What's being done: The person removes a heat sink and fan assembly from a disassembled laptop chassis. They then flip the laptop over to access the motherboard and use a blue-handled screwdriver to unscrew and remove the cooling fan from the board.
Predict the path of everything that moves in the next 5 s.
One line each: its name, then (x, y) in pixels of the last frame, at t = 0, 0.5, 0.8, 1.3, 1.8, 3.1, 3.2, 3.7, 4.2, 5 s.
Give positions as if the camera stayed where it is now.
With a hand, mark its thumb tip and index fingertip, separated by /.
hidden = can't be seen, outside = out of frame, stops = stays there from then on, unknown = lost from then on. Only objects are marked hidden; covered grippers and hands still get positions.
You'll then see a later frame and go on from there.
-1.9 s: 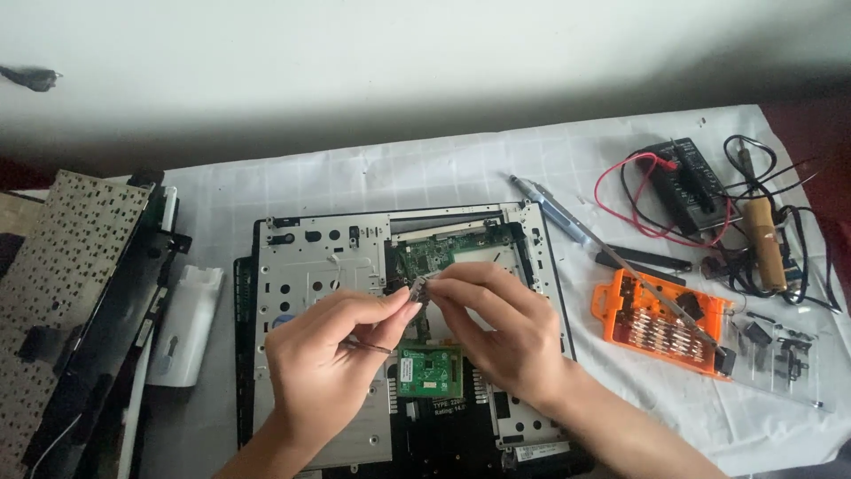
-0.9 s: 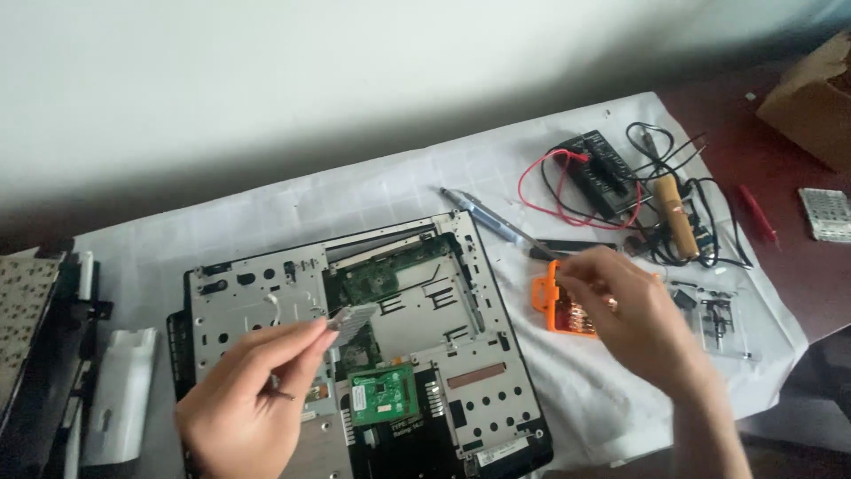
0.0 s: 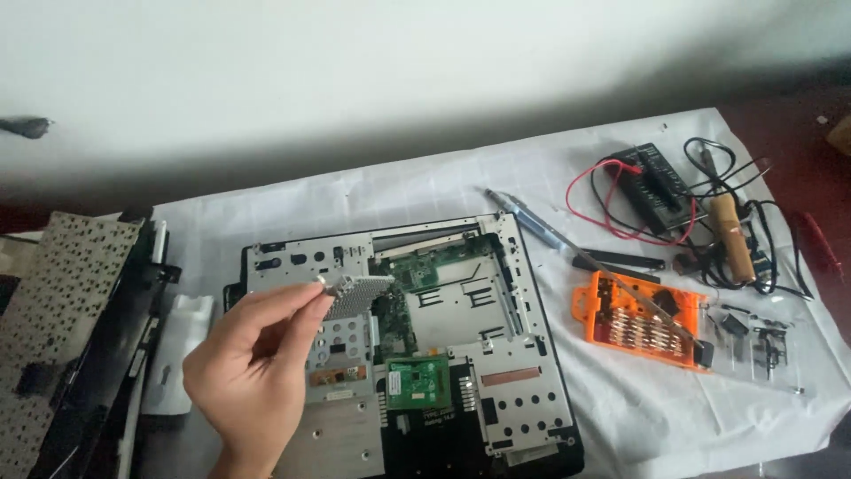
small perforated metal plate: (359, 294) (401, 313) (405, 280) (455, 220) (466, 242) (436, 275) (439, 277) stops
blue-handled screwdriver: (310, 361) (314, 364) (338, 331) (341, 331) (344, 332) (347, 333) (350, 333) hidden hidden hidden
left hand: (323, 303)/(311, 291) (369, 281)/(374, 269) (398, 231)/(402, 228) (380, 237)/(391, 240) (383, 298)/(392, 248) (386, 300)/(392, 274) (389, 302)/(400, 276) (384, 304)/(399, 272) (391, 310)/(402, 270) (388, 307)/(398, 261)
right hand: (727, 374)/(744, 378) (443, 312)/(415, 296) (424, 316)/(395, 320) (452, 243)/(439, 251) (452, 253)/(423, 250) (432, 282)/(412, 262) (436, 285)/(417, 263) (442, 288)/(419, 265) (440, 293)/(416, 267) (437, 292)/(412, 263)

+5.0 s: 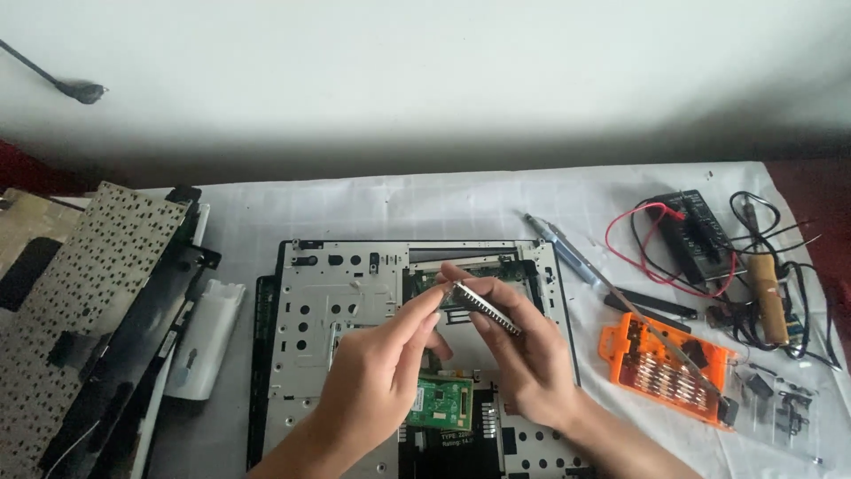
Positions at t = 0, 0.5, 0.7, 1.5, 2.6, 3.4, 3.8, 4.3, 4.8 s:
small perforated metal plate: (487, 307) (487, 308) (486, 310) (483, 329) (479, 331) (475, 333) (467, 334) (463, 340) (462, 333)
blue-handled screwdriver: hidden hidden hidden (349, 435) hidden hidden (324, 389) (319, 386) (320, 379)
left hand: (429, 326)/(445, 281) (431, 326)/(446, 283) (431, 329)/(445, 283) (430, 324)/(440, 351) (433, 331)/(446, 346) (430, 333)/(430, 322) (432, 334)/(436, 324) (432, 340)/(429, 327) (435, 338)/(437, 327)
right hand: (482, 318)/(459, 286) (480, 316)/(460, 286) (480, 320)/(457, 286) (485, 336)/(467, 307) (479, 336)/(460, 302) (472, 340)/(457, 305) (476, 341)/(458, 309) (472, 349)/(457, 315) (479, 341)/(463, 313)

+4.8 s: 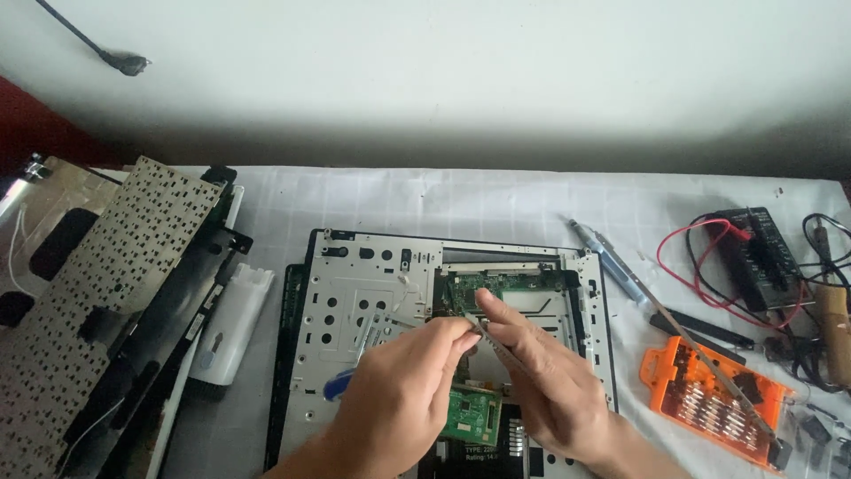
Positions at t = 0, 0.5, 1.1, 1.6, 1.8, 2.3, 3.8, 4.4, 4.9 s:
small perforated metal plate: (500, 346) (502, 350) (508, 350) (503, 351) (505, 351) (594, 363) (623, 377) (433, 326) (387, 290)
blue-handled screwdriver: (347, 381) (346, 381) (349, 379) (346, 389) (346, 389) (366, 393) (295, 359) hidden hidden
left hand: (470, 349)/(473, 336) (470, 350)/(466, 330) (466, 345)/(473, 327) (469, 348)/(470, 336) (470, 349)/(470, 338) (488, 355)/(491, 350) (453, 294)/(473, 275) (390, 328)/(412, 290) (368, 295)/(373, 269)
right hand: (515, 355)/(505, 326) (519, 361)/(500, 327) (514, 360)/(500, 324) (514, 359)/(495, 324) (516, 359)/(495, 324) (599, 371)/(570, 335) (632, 376)/(602, 349) (444, 335)/(441, 308) (436, 340)/(447, 323)

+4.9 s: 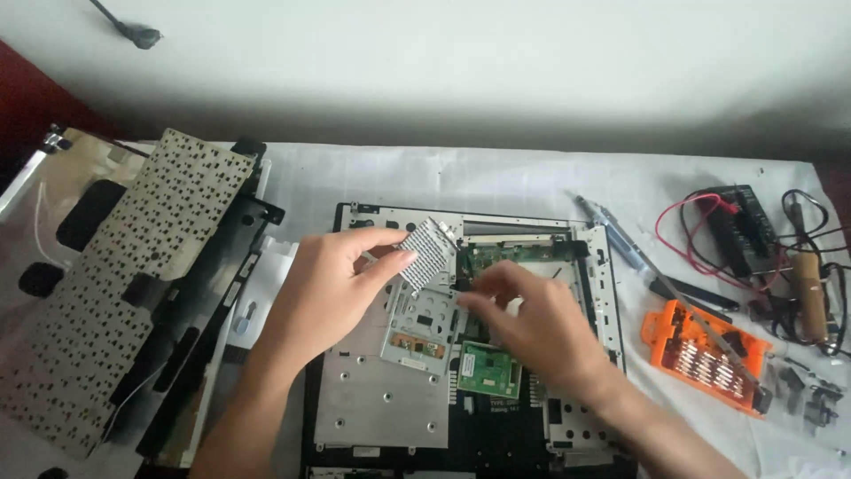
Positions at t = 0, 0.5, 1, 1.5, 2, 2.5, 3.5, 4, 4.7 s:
small perforated metal plate: (424, 253) (429, 249) (430, 232) (457, 240) (484, 263) (467, 252) (436, 232) (450, 191) (499, 167)
metal touchpad bracket with button strip: (422, 329) (428, 326) (511, 274) (505, 266) (507, 274) (497, 269) (462, 238) (473, 204) (483, 192)
small green circuit board: (488, 370) (488, 370) (488, 370) (488, 370) (488, 370) (488, 370) (494, 367) (539, 309) (525, 193)
left hand: (409, 256)/(408, 235) (407, 244)/(416, 231) (413, 238)/(408, 224) (431, 248)/(429, 235) (474, 267)/(468, 251) (458, 252)/(452, 245) (421, 232)/(414, 225) (445, 190)/(428, 171) (503, 149)/(500, 142)
right hand: (465, 302)/(471, 288) (466, 304)/(458, 286) (567, 265)/(552, 252) (555, 256)/(541, 247) (550, 255)/(534, 245) (551, 260)/(533, 249) (485, 393)/(479, 337) (549, 315)/(545, 290) (526, 182)/(525, 170)

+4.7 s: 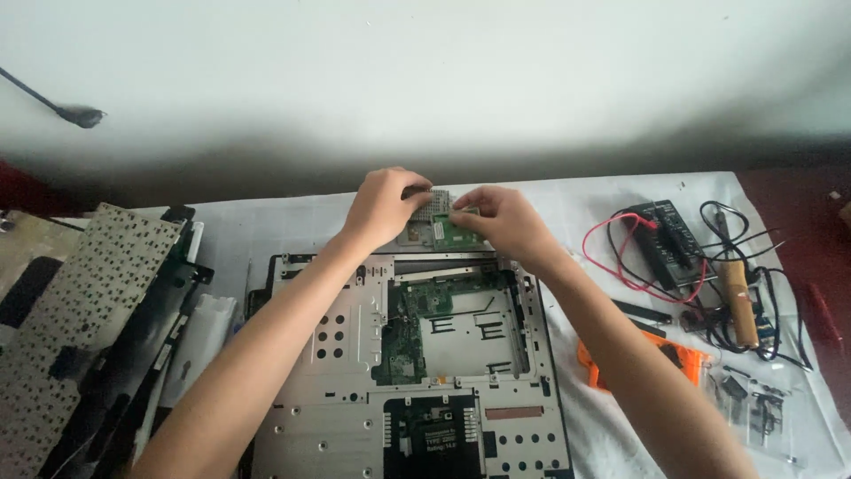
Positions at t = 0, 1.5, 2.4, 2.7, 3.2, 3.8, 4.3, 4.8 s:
small perforated metal plate: (429, 206) (396, 220) stops
small green circuit board: (455, 229) (441, 218) stops
left hand: (431, 190)/(430, 183) (405, 373)/(413, 349) (377, 372)/(380, 330) (318, 339)/(282, 291) (324, 375)/(322, 335) (429, 468)/(430, 389) (448, 436)/(441, 376) (419, 450)/(412, 384)
right hand: (454, 219)/(455, 207) (521, 303)/(521, 282) (560, 292)/(558, 268) (532, 309)/(545, 269) (505, 329)/(525, 274) (540, 319)/(558, 265) (545, 316)/(567, 252) (545, 315)/(547, 269)

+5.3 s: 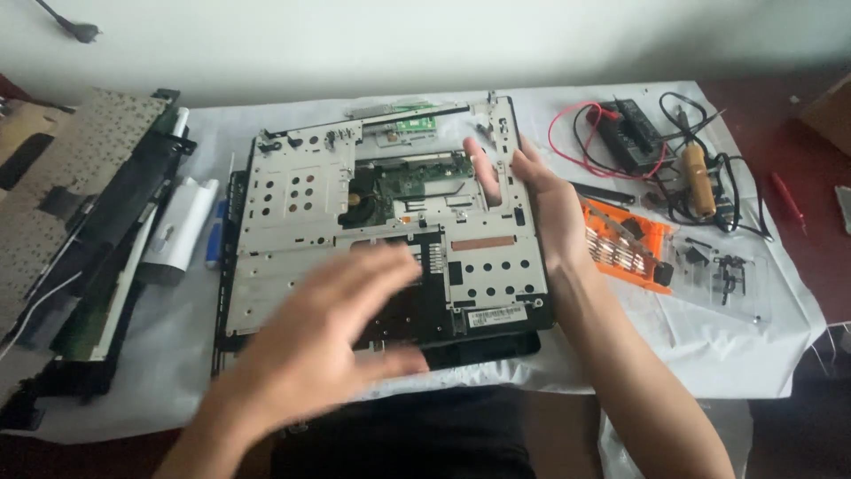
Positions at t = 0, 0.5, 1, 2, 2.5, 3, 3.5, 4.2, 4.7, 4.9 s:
black laptop top case with metal lining: (386, 232) (419, 78) (343, 95) (387, 231) (191, 185) (26, 210) (33, 190) (15, 174) stops
left hand: (421, 363)/(414, 262) (333, 160)/(320, 168) (254, 186)/(252, 170) (234, 262)/(227, 241) (64, 325)/(32, 303) outside outside (290, 213)/(293, 193) (284, 195)/(285, 168) (282, 204)/(285, 174)
right hand: (518, 158)/(524, 133) (564, 110)/(535, 102) (534, 156)/(472, 149) (522, 179)/(499, 191) (486, 150)/(451, 158) (466, 164)/(440, 175) (467, 173)/(443, 180) (431, 185)/(423, 187) (445, 212)/(435, 203) (446, 207)/(436, 201)

